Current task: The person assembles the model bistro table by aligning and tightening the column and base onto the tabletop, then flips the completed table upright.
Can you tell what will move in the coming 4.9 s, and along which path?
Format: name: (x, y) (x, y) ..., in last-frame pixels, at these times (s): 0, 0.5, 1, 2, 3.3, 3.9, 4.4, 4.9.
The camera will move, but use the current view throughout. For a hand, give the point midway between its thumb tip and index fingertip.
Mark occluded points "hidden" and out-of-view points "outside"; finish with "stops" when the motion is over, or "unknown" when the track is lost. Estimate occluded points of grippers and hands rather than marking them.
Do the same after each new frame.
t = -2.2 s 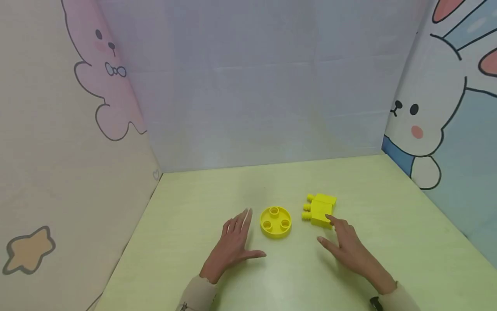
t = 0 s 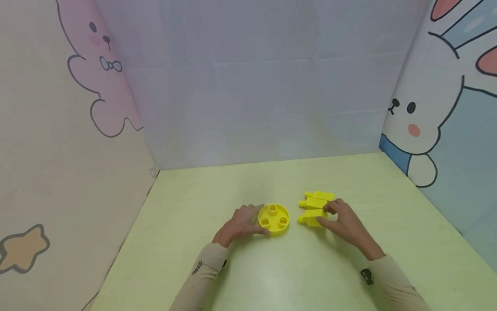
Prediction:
yellow square screw-in leg: (313, 219) (299, 211) (290, 211) (284, 215) (284, 215) (284, 215) (283, 212) (282, 210)
right hand: (319, 217) (300, 210) (289, 209) (280, 212) (288, 215) (285, 210) stops

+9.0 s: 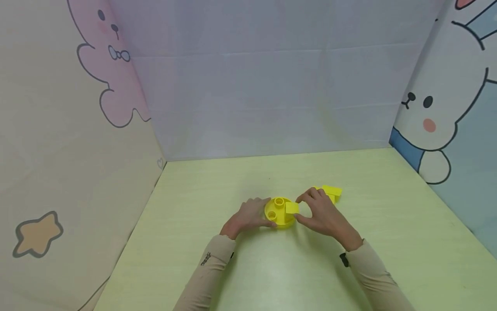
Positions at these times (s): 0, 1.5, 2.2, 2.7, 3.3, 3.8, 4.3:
right hand: (295, 211) (286, 208) (289, 206) (289, 206) (290, 201) (296, 205) (295, 206)

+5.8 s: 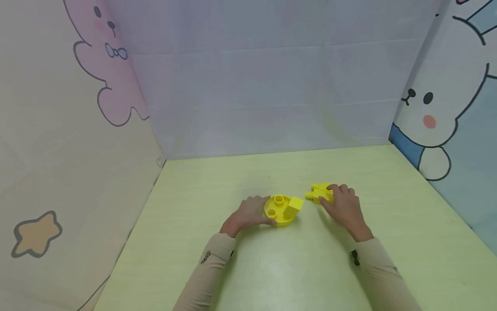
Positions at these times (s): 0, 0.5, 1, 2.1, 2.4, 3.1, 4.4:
yellow square screw-in leg: (320, 196) (322, 198) (307, 187) (282, 191) (282, 192) (280, 194) (276, 194)
right hand: (323, 195) (328, 203) (309, 187) (279, 189) (285, 189) (282, 194) (276, 190)

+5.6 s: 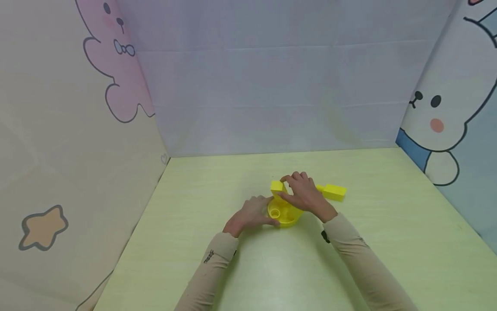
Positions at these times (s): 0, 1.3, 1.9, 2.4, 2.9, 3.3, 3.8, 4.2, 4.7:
right hand: (279, 189) (279, 186) (277, 185) (280, 185) (286, 186) (286, 187) (289, 191) stops

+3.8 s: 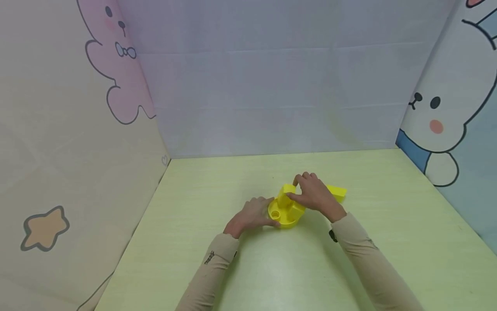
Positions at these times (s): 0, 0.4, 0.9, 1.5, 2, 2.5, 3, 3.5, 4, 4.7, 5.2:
right hand: (290, 192) (291, 195) (290, 195) (285, 195) (285, 197) (279, 193) (277, 193) (280, 192) (282, 191) (284, 188) (284, 188)

